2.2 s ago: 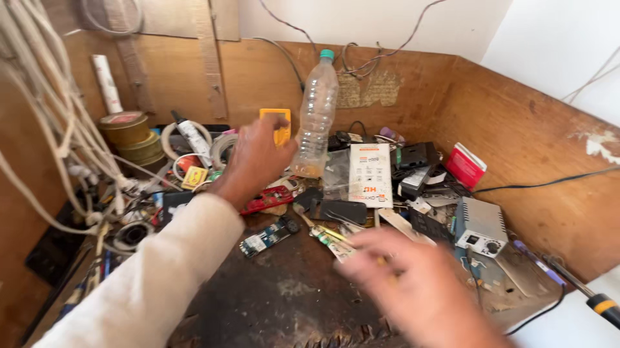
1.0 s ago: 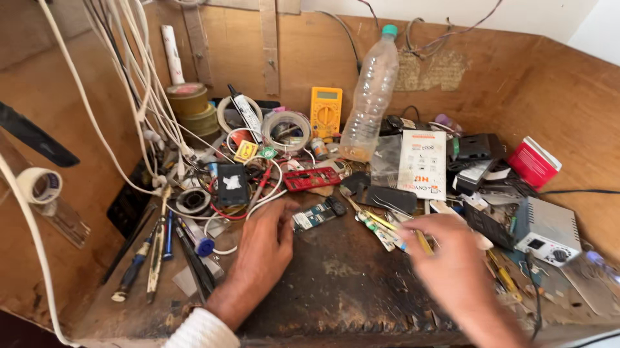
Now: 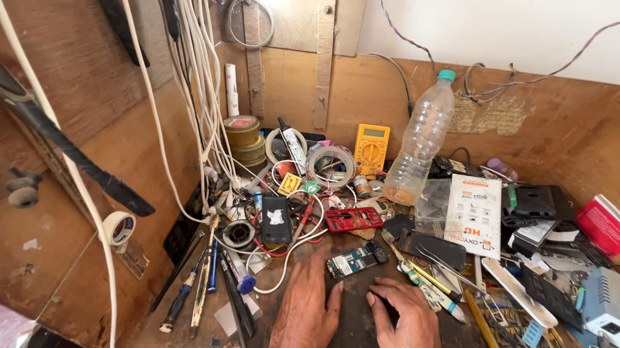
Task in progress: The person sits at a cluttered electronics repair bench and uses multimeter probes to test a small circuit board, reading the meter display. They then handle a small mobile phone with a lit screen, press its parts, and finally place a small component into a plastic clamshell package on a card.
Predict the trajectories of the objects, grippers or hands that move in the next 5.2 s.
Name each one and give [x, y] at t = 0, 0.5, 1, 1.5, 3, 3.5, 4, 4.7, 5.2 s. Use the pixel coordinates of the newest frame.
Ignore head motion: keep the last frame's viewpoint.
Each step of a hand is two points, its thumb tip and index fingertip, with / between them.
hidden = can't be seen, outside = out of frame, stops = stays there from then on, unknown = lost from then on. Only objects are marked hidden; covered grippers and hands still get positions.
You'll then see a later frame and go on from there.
red multimeter probe: [303, 218] [303, 218] [303, 218] [303, 218] [303, 218] [306, 215] [308, 211] [319, 182] [306, 191]
black multimeter probe: hidden hidden hidden hidden hidden hidden [378, 229] [377, 231] [371, 246]
flat black phone part with white patch: [275, 219] [275, 219] [275, 219] hidden [228, 219] [219, 221] stops
left hand: [336, 287]/[324, 244] [336, 289]/[322, 247] [296, 231]/[281, 213] [284, 218]/[267, 198] [275, 204]/[277, 199] [323, 242]/[328, 234] [303, 226]/[301, 214] [304, 192]/[302, 188] [304, 215]/[311, 216]
right hand: [370, 297]/[374, 285] [370, 299]/[372, 289] [370, 293]/[372, 285] [368, 292]/[372, 284] [369, 293]/[371, 284] [370, 265]/[387, 249] [374, 240]/[368, 255] [377, 243]/[365, 249] [365, 241]/[363, 254]

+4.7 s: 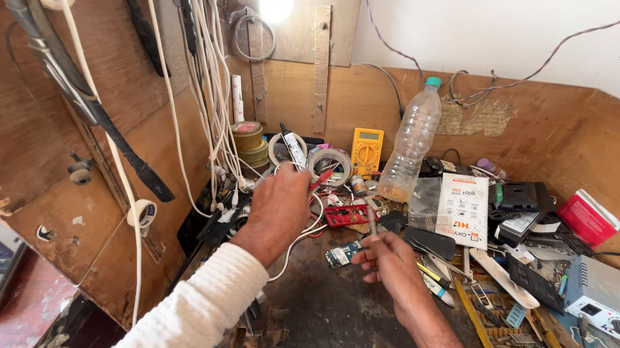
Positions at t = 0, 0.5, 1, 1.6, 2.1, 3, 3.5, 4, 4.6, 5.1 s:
red multimeter probe: [318, 182] [306, 191] [331, 244] [330, 276] [343, 251] [331, 248] [334, 247] [336, 248] [335, 251] [340, 243]
black multimeter probe: [373, 227] [367, 241] [338, 254] [344, 251] [350, 249] [341, 244] [346, 245] [349, 246] [350, 248] [352, 242]
left hand: [304, 191]/[302, 187] [304, 212]/[311, 213] [331, 242]/[333, 244] [323, 241]/[311, 239] [325, 214]/[321, 214] [353, 166]/[360, 162] [369, 168]/[367, 161] [374, 159]/[373, 153] [375, 150]/[358, 146] [345, 134]/[351, 134]
right hand: [373, 238]/[362, 245] [362, 236]/[360, 249] [336, 261]/[341, 265] [339, 262]/[344, 265] [340, 257]/[349, 273] [340, 254]/[345, 259] [342, 255]/[349, 266] [342, 254]/[346, 265] [340, 256]/[344, 259] [346, 249]/[349, 263]

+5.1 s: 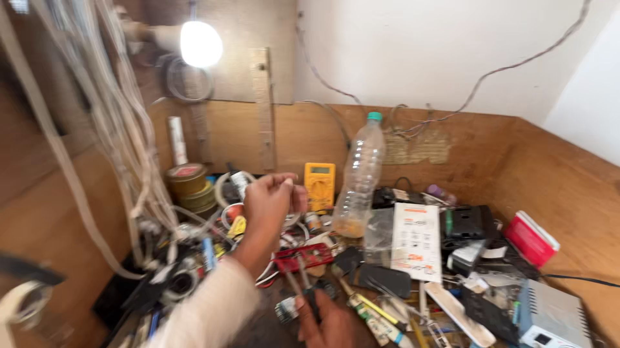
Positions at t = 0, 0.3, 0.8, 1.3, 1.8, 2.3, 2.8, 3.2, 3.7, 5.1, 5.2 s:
small blue-green circuit board: [302, 302] [302, 302] [302, 302] [302, 302] [302, 302] [302, 302] [302, 302] [300, 303] [313, 299] [312, 314] [312, 314]
red multimeter probe: [295, 288] [287, 297] [312, 282] [289, 292] [312, 294] [307, 295] [279, 298] [252, 301] [264, 305] [341, 272] [342, 277]
black multimeter probe: [307, 287] [299, 301] [241, 297] [244, 294] [245, 298] [246, 297] [255, 291] [235, 298] [243, 296] [266, 285] [266, 284]
left hand: [290, 175]/[297, 174] [286, 280]/[272, 303] [221, 270]/[237, 274] [257, 296]/[255, 285] [255, 301]/[252, 290] [258, 302]/[257, 295] [265, 297]/[263, 292] [250, 291]/[257, 296] [262, 294]/[265, 298] [281, 288]/[276, 281] [282, 287]/[277, 281]
right hand: [300, 296]/[306, 311] [289, 311]/[298, 315] [308, 295]/[309, 307] [301, 307]/[300, 305] [303, 300]/[305, 295] [293, 304]/[296, 301] [278, 314]/[277, 303] [315, 302]/[304, 271] [306, 324]/[320, 290] [329, 285]/[329, 278] [331, 288]/[329, 279]

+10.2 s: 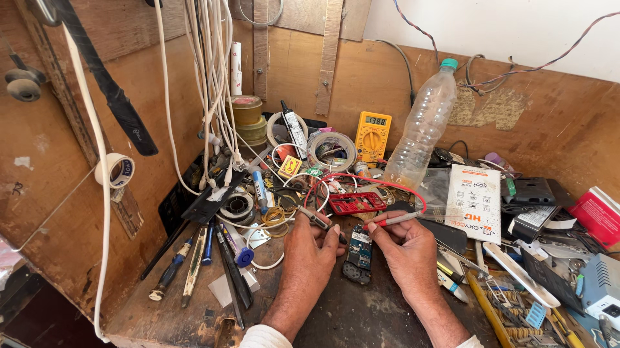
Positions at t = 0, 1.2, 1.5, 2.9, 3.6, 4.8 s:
red multimeter probe: [390, 221] [338, 232] [345, 268] [322, 223] stops
black multimeter probe: [319, 220] [325, 208] [338, 213] [396, 225] [392, 228] [397, 222]
left hand: [335, 228]/[326, 222] [334, 212]/[336, 218] [348, 222]/[351, 225] [330, 225]/[324, 217] stops
right hand: [373, 227]/[374, 222] [349, 249]/[352, 231] [351, 235]/[355, 223] [379, 236]/[382, 228] [373, 239]/[375, 234] [376, 228]/[378, 221]

